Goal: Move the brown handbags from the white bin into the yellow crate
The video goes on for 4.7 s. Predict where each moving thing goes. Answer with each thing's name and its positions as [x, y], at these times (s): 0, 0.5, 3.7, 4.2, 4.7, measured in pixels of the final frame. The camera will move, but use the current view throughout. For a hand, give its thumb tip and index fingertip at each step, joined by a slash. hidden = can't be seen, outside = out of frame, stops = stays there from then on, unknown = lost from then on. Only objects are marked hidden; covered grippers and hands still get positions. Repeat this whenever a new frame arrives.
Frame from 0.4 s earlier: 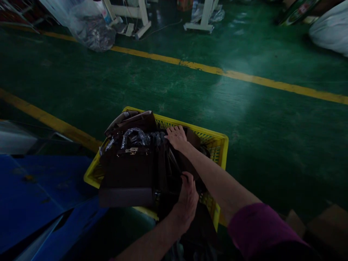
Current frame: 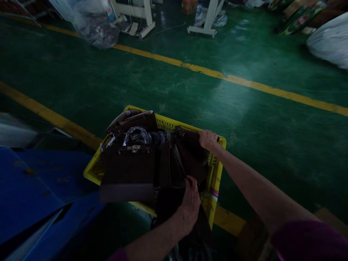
brown handbag with plastic-wrapped handles: [190, 142] [221, 130] hidden [155, 161] [155, 161]
brown handbag with metal clasp: [129, 173] [129, 173] [150, 169] [141, 164] hidden
reddish-brown handbag: hidden hidden [108, 190] [108, 174] [109, 176]
left hand: [193, 196]/[192, 189] [190, 198]/[191, 189] [112, 210]/[111, 208] [99, 171]/[88, 163] [105, 181]/[95, 175]
right hand: [196, 137]/[199, 137] [235, 143]/[235, 142] [166, 159]/[160, 155] [139, 155]/[146, 143] unknown

